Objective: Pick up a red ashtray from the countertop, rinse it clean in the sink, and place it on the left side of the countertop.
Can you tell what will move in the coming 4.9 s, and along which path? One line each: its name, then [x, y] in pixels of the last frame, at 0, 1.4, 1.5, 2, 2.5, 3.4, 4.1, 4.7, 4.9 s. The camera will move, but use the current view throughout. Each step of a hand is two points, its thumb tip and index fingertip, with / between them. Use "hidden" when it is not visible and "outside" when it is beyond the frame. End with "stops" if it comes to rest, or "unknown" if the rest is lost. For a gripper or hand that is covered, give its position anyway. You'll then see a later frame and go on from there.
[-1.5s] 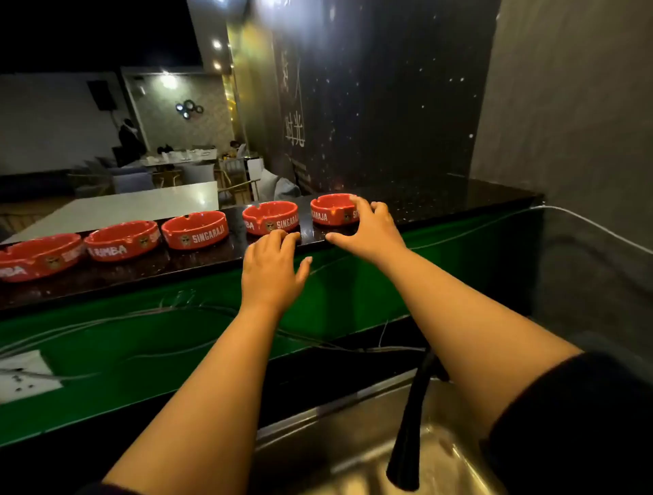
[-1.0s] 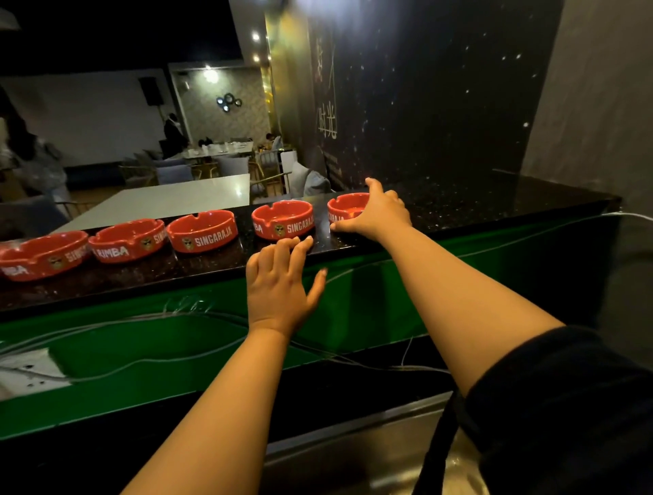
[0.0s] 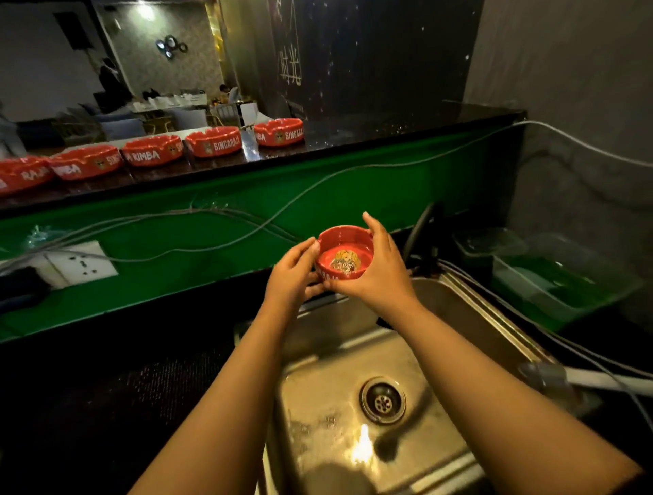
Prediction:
red ashtray: [344, 254] [392, 359] [393, 355] [382, 349] [380, 350] [380, 360] [382, 365] [385, 363] [387, 366]
black faucet handle: [422, 265] [422, 265] [435, 262] [435, 260] [434, 259] [432, 266] stops
left hand: [318, 245]/[320, 240] [369, 349]/[371, 337] [369, 345]/[371, 333] [359, 340]/[358, 330] [358, 338]/[357, 329] [358, 349]/[359, 339] [360, 360]/[363, 351] [366, 360]/[369, 351] [369, 365]/[370, 353]
right hand: [325, 281]/[363, 215] [431, 299]/[434, 277] [430, 288]/[429, 262] [426, 271]/[424, 259] [419, 277]/[422, 268] [397, 343]/[386, 343] [400, 354]/[393, 352] [402, 354]/[395, 350] [402, 361]/[395, 349]

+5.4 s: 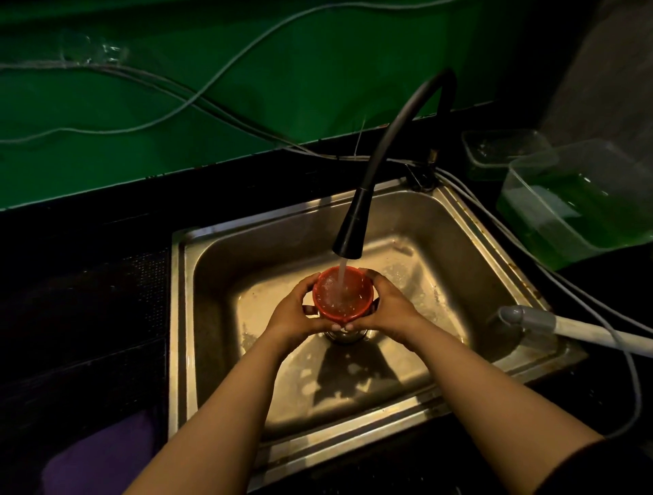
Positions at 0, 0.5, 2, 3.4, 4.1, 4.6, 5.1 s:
red ashtray: [343, 294] [352, 299] [347, 312] [336, 293] [334, 298] [350, 298] [341, 300]
left hand: [343, 330]/[327, 274] [347, 330]/[335, 275] [333, 289]/[333, 289] [341, 329]/[319, 263] [336, 336]/[319, 271] [350, 333]/[337, 272] [344, 340]/[326, 277]
right hand: [343, 332]/[356, 270] [350, 336]/[361, 274] [366, 279]/[358, 303] [339, 330]/[350, 262] [335, 335]/[347, 267] [350, 334]/[361, 269] [342, 338]/[352, 274]

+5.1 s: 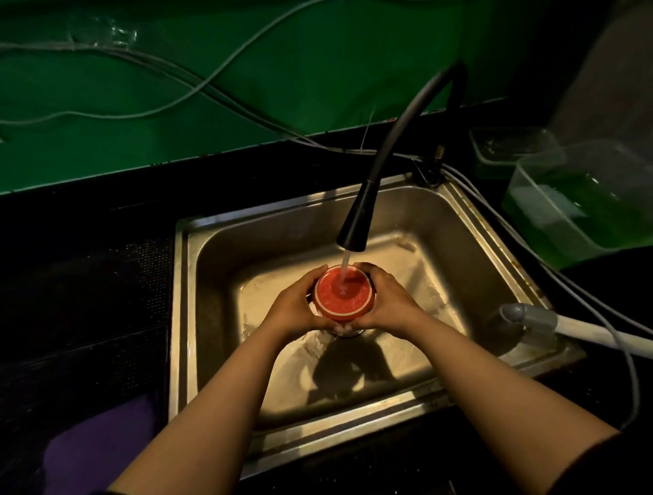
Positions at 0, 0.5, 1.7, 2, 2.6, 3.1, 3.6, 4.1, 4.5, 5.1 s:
red ashtray: [343, 293] [347, 295] [339, 313] [337, 314] [322, 334] [333, 323] [329, 321] [295, 325] [241, 322] [120, 288]
left hand: [344, 332]/[328, 269] [331, 283]/[332, 278] [321, 334]/[323, 286] [316, 347]/[317, 288] [304, 369]/[307, 301] [334, 360]/[323, 285] [330, 335]/[323, 288] [280, 302]/[298, 319] [204, 291]/[232, 312] [79, 282]/[91, 277]
right hand: [343, 330]/[355, 267] [348, 283]/[354, 293] [341, 346]/[355, 291] [333, 352]/[350, 288] [314, 380]/[339, 306] [326, 362]/[360, 290] [326, 348]/[348, 294] [313, 302]/[310, 287] [264, 295]/[256, 287] [150, 268]/[148, 260]

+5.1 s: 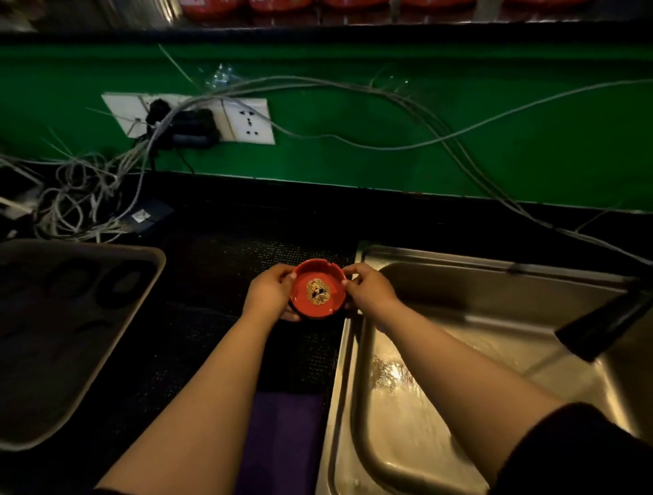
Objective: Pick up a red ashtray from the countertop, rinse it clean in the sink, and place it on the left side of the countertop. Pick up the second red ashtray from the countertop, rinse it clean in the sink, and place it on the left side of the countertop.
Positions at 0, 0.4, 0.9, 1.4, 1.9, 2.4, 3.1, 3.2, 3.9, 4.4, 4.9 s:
red ashtray: outside outside outside outside outside outside outside [616, 0] [496, 335] [507, 405] [531, 377]
left hand: [294, 272]/[299, 270] [283, 276]/[289, 275] [317, 260]/[316, 232] [468, 93]/[491, 44] [524, 22]/[503, 10] outside outside outside [488, 365]/[470, 294] [497, 429]/[491, 365] [513, 412]/[515, 348]
right hand: [343, 281]/[341, 272] [331, 275]/[327, 271] [363, 262]/[377, 236] [536, 88]/[581, 34] outside outside [574, 19]/outside [573, 47]/outside [462, 373]/[542, 308] [474, 437]/[538, 384] [505, 408]/[559, 357]

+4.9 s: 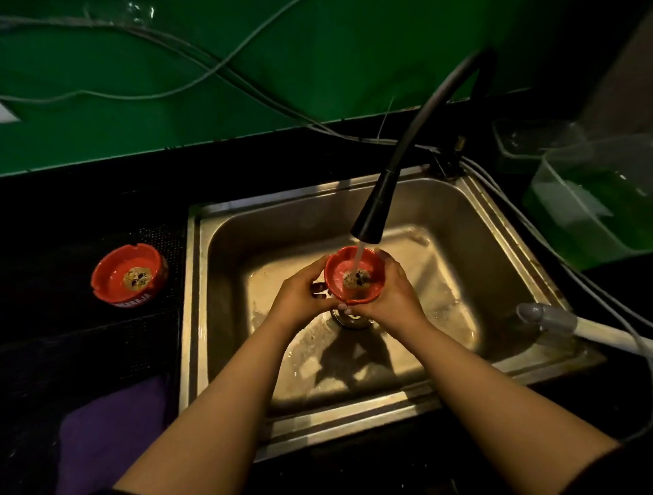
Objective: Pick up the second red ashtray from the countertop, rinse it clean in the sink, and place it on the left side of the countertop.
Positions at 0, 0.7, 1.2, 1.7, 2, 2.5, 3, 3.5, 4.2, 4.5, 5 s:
red ashtray: [355, 275] [348, 270] [356, 272] [361, 278] [355, 276] [361, 275] [365, 280] [359, 279] [358, 282] [357, 282] [356, 288]
left hand: [344, 309]/[336, 256] [344, 304]/[325, 254] [350, 303]/[332, 257] [354, 311]/[339, 270] [346, 278]/[335, 253] [349, 286]/[338, 253] [354, 310]/[341, 264] [344, 304]/[351, 248] [341, 292]/[337, 273] [343, 262]/[341, 260] [340, 263]/[340, 271]
right hand: [338, 308]/[374, 249] [335, 306]/[360, 250] [343, 309]/[366, 253] [352, 312]/[372, 260] [347, 293]/[363, 264] [354, 298]/[374, 257] [362, 316]/[376, 258] [361, 314]/[370, 254] [366, 277]/[364, 284] [361, 269]/[371, 259] [359, 325]/[366, 254]

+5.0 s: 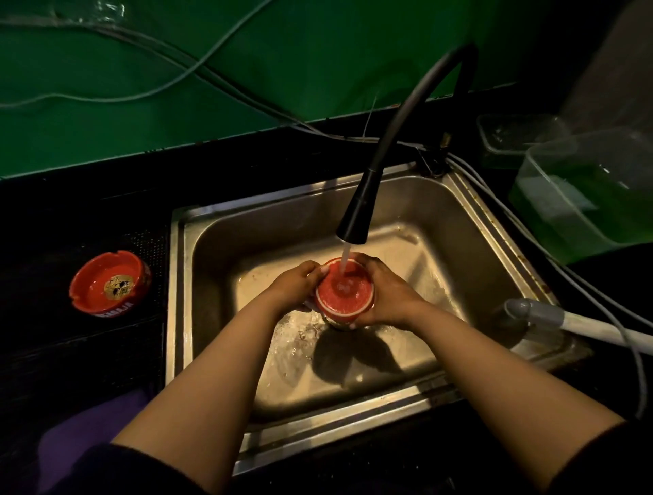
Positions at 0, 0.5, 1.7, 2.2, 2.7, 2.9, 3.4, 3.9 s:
red ashtray: [344, 289] [347, 284] [346, 296] [333, 279] [347, 278] [338, 277] [346, 270] [330, 303]
left hand: [327, 265]/[328, 272] [342, 315]/[333, 252] [344, 322]/[326, 263] [333, 307]/[314, 249] [340, 314]/[330, 255] [328, 314]/[325, 257] [341, 307]/[332, 249] [324, 342]/[306, 290]
right hand: [348, 326]/[353, 254] [344, 322]/[358, 256] [344, 331]/[353, 262] [332, 315]/[338, 252] [344, 313]/[348, 258] [338, 312]/[342, 257] [347, 305]/[350, 249] [335, 337]/[342, 285]

